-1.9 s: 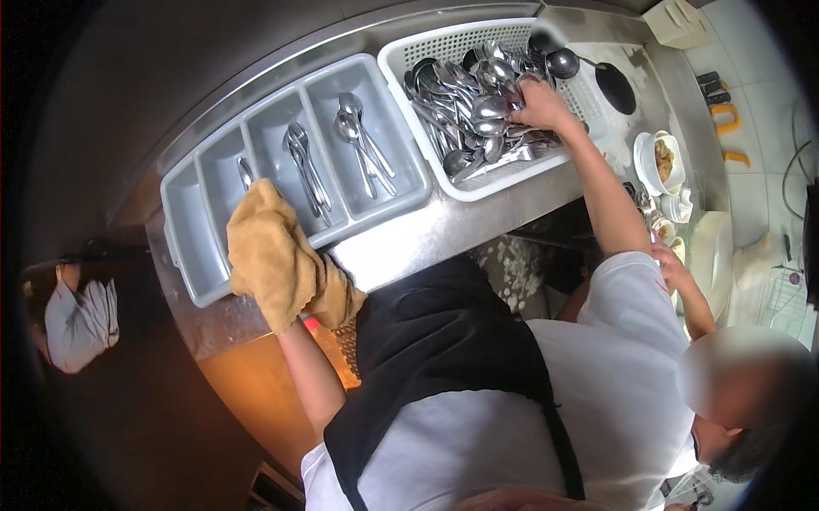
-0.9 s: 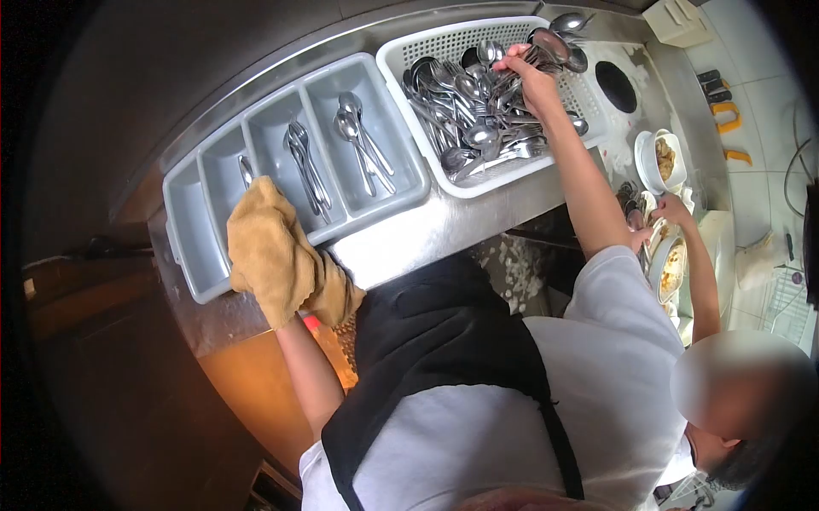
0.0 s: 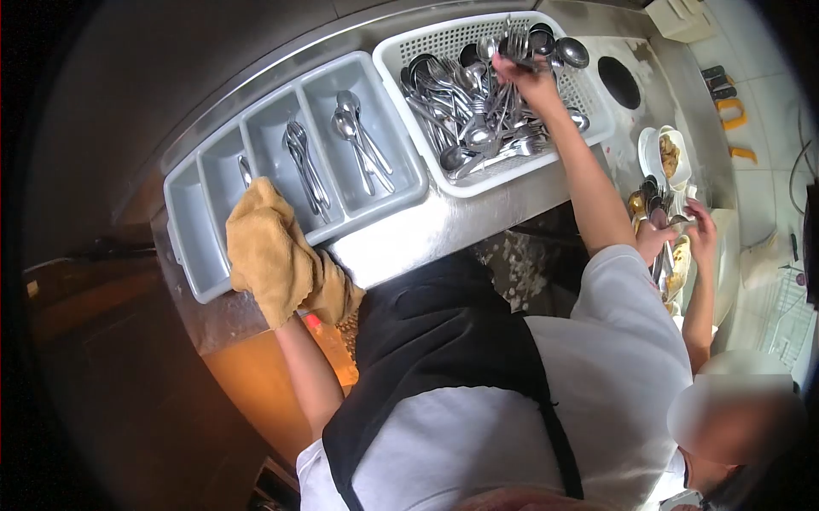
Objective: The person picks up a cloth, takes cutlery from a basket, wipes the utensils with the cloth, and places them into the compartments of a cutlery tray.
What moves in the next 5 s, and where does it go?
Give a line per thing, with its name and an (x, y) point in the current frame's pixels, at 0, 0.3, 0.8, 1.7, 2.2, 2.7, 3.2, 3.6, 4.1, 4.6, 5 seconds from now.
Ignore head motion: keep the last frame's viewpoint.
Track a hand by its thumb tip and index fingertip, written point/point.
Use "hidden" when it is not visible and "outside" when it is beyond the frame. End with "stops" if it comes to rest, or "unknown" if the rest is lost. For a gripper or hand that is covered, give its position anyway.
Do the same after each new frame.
yellow cloth: (276, 254) (275, 254) (271, 256) (271, 257) (265, 258) (269, 259) (279, 239) (392, 144) (386, 150) (430, 141) (416, 151)
bunch of steel cutlery: (520, 49) (487, 77) (467, 88) (441, 85) (492, 46) (504, 57) (520, 67) (488, 117) (500, 81) (498, 73) (476, 62)
left hand: (293, 216)/(284, 216) (289, 218)/(281, 218) (282, 221)/(277, 223) (277, 229)/(275, 233) (275, 216)/(274, 225) (277, 222)/(276, 224) (311, 202)/(311, 202) (462, 107)/(464, 105) (429, 91)/(421, 75) (454, 130)/(459, 119) (432, 140)/(441, 123)
right hand: (495, 60)/(496, 60) (491, 94)/(495, 81) (485, 90)/(476, 77) (455, 98)/(457, 85) (472, 75)/(471, 64) (475, 77)/(477, 55) (479, 83)/(484, 58) (453, 136)/(459, 98) (480, 81)/(484, 74) (481, 80)/(480, 71) (465, 78)/(470, 62)

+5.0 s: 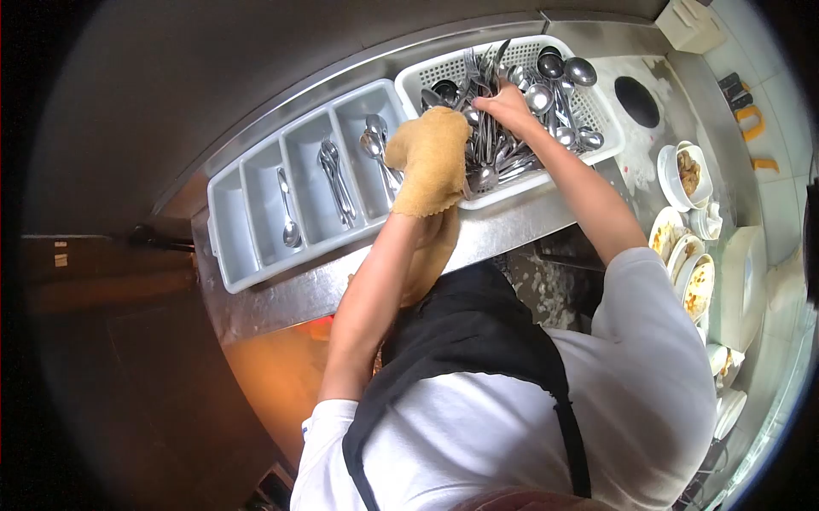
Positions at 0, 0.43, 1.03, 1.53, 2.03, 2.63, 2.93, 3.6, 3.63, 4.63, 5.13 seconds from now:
yellow cloth: (430, 166) (433, 171) (440, 160) (420, 171) (413, 188) (330, 262) (371, 275) (257, 337) (264, 343) (265, 289) (281, 298)
bunch of steel cutlery: (486, 87) (503, 90) (510, 103) (577, 104) (577, 95) (524, 177) (416, 290) (355, 300) (346, 288) (260, 286) (250, 303)
left hand: (444, 157)/(452, 141) (448, 159)/(451, 144) (468, 142)/(468, 133) (449, 131)/(439, 111) (435, 148)/(435, 131) (329, 246)/(320, 227) (423, 284)/(427, 268) (266, 333)/(238, 317) (281, 338)/(254, 320) (246, 264)/(243, 256) (238, 270)/(239, 264)
right hand: (476, 102)/(482, 88) (486, 80)/(483, 77) (486, 102)/(479, 98) (584, 78)/(578, 79) (590, 75)/(587, 79) (509, 153)/(499, 157) (398, 309)/(397, 315) (331, 314)/(341, 304) (327, 317)/(336, 305) (396, 258)/(398, 255) (401, 236)/(404, 234)

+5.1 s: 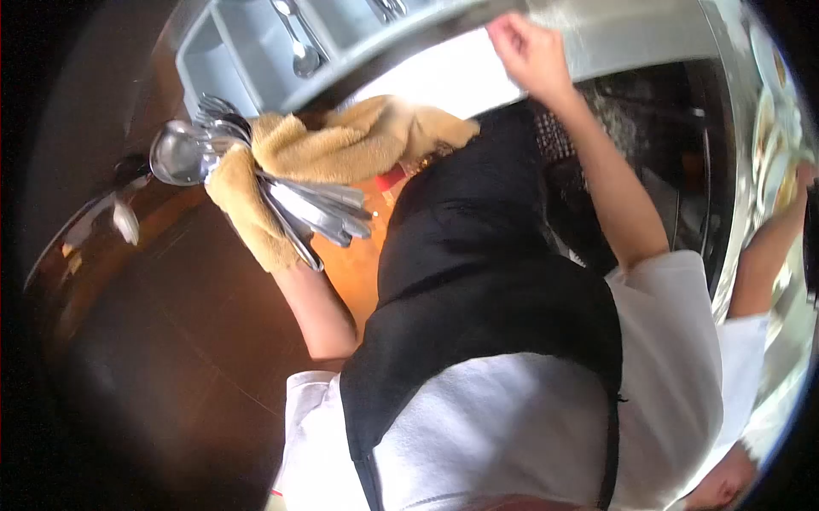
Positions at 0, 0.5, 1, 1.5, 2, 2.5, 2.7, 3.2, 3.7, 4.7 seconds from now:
yellow cloth: (314, 156) (291, 127) (325, 144) (332, 138) (327, 145) (327, 160) (363, 154) (345, 162) (304, 163) (310, 93)
bunch of steel cutlery: (262, 181) (233, 143) (221, 177) (284, 146) (303, 140) (308, 161) (345, 159) (337, 152) (310, 134) (339, 18)
clear plastic bin: hidden hidden (457, 96) (449, 97) (454, 120) (463, 124) (463, 124) (463, 124) (463, 124) hidden
steel fork: hidden hidden hidden hidden hidden hidden hidden (517, 162) outside hidden
left hand: (231, 136)/(232, 127) (204, 114)/(221, 88) (209, 139)/(230, 108) (296, 128)/(280, 113) (316, 152)/(308, 140) (323, 151)/(313, 135) (351, 139)/(337, 121) (350, 134)/(325, 108) (322, 113)/(316, 100) (356, 68)/(337, 45)
right hand: (497, 34)/(499, 32) (500, 131)/(497, 130) (490, 120)/(485, 122) (457, 111)/(459, 114) (483, 145)/(480, 146) (462, 74)/(465, 60) (447, 78)/(447, 70) (533, 171)/(530, 174) outside (343, 74)/(343, 43)

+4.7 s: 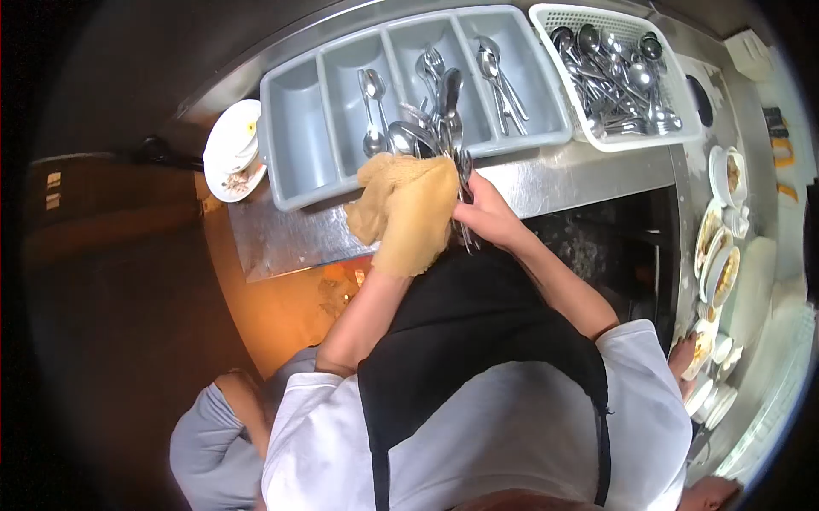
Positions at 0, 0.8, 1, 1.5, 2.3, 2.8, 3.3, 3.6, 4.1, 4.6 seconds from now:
yellow cloth: (406, 208) (349, 177) (403, 158) (460, 185) (448, 158) (410, 171) (297, 146) (264, 160) (265, 156) (364, 168)
bunch of steel cutlery: (445, 151) (520, 125) (527, 128) (518, 136) (511, 130) (489, 156) (511, 167) (473, 110) (421, 167) (479, 139)
steel fork: hidden hidden hidden hidden hidden (445, 128) (392, 191) (330, 270) (334, 134) (338, 92)
left hand: (450, 199)/(440, 175) (279, 177)/(266, 157) (406, 157)/(396, 132) (499, 181)/(506, 163) (481, 144)/(488, 125) (455, 137)/(452, 127) (376, 118)/(362, 44) (328, 104)/(306, 33) (278, 84)/(269, 66) (405, 136)/(402, 117)
right hand: (443, 203)/(438, 172) (510, 163)/(495, 154) (517, 168)/(500, 159) (506, 177)/(492, 174) (489, 163)/(485, 156) (477, 201)/(461, 185) (479, 198)/(469, 170) (430, 171)/(415, 134) (400, 206)/(385, 189) (442, 148)/(433, 131)

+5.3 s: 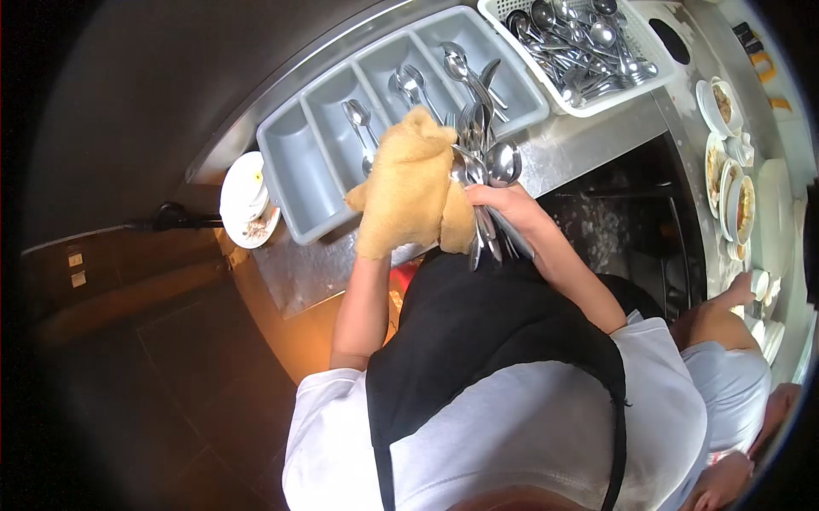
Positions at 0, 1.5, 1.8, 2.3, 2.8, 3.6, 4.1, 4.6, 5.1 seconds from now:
yellow cloth: (412, 185) (433, 153) (442, 151) (424, 136) (447, 148) (431, 155) (384, 144) (374, 195) (371, 221)
bunch of steel cutlery: (486, 166) (531, 138) (530, 134) (533, 138) (540, 127) (509, 132) (507, 144) (450, 155) (438, 188)
long steel spoon: hidden (437, 48) (473, 37) stops
steel spoon: hidden hidden hidden (463, 120) (444, 80) hidden hidden hidden hidden
steel fork: hidden hidden hidden hidden hidden hidden (436, 143) (334, 126) (319, 164)
left hand: (456, 192)/(455, 161) (465, 134)/(469, 114) (464, 136)/(467, 119) (429, 86)/(436, 79) (495, 163)/(495, 128) (482, 155)/(472, 119) (407, 112)/(387, 85) (401, 186)/(389, 155) (400, 213)/(394, 194)
right hand: (466, 191)/(456, 184) (494, 162)/(482, 157) (505, 171)/(481, 162) (509, 159)/(493, 156) (508, 140)/(504, 128) (478, 161)/(477, 144) (471, 180)/(469, 165) (426, 189)/(421, 176) (421, 232)/(419, 215)

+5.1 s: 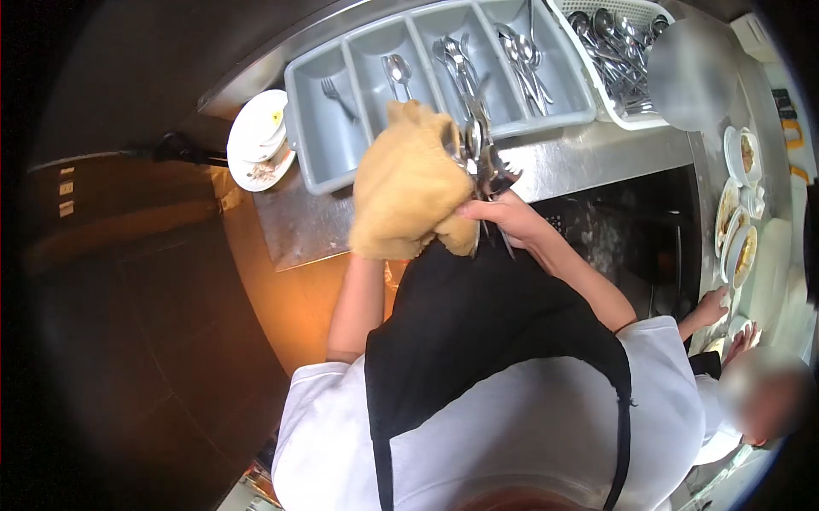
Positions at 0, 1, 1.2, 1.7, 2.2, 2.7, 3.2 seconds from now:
yellow cloth: (407, 183) (484, 162) (463, 135) (436, 129) (505, 156) (470, 135) (479, 152)
bunch of steel cutlery: (484, 164) (542, 156) (530, 151) (612, 148) (591, 123) (537, 122) (569, 123)
steel fork: hidden hidden hidden (541, 124) (485, 85) hidden hidden
steel utensil: hidden hidden hidden hidden hidden (510, 152) (497, 115)
left hand: (439, 181)/(436, 160) (527, 111)/(524, 101) (452, 81)/(470, 72) (407, 87)/(409, 74) (529, 140)/(531, 116) (478, 90)/(466, 65) (490, 114)/(488, 99)
right hand: (459, 204)/(457, 187) (529, 211)/(518, 188) (524, 201)/(515, 191) (580, 169)/(574, 158) (548, 168)/(547, 161) (529, 190)/(527, 190) (537, 164)/(535, 166)

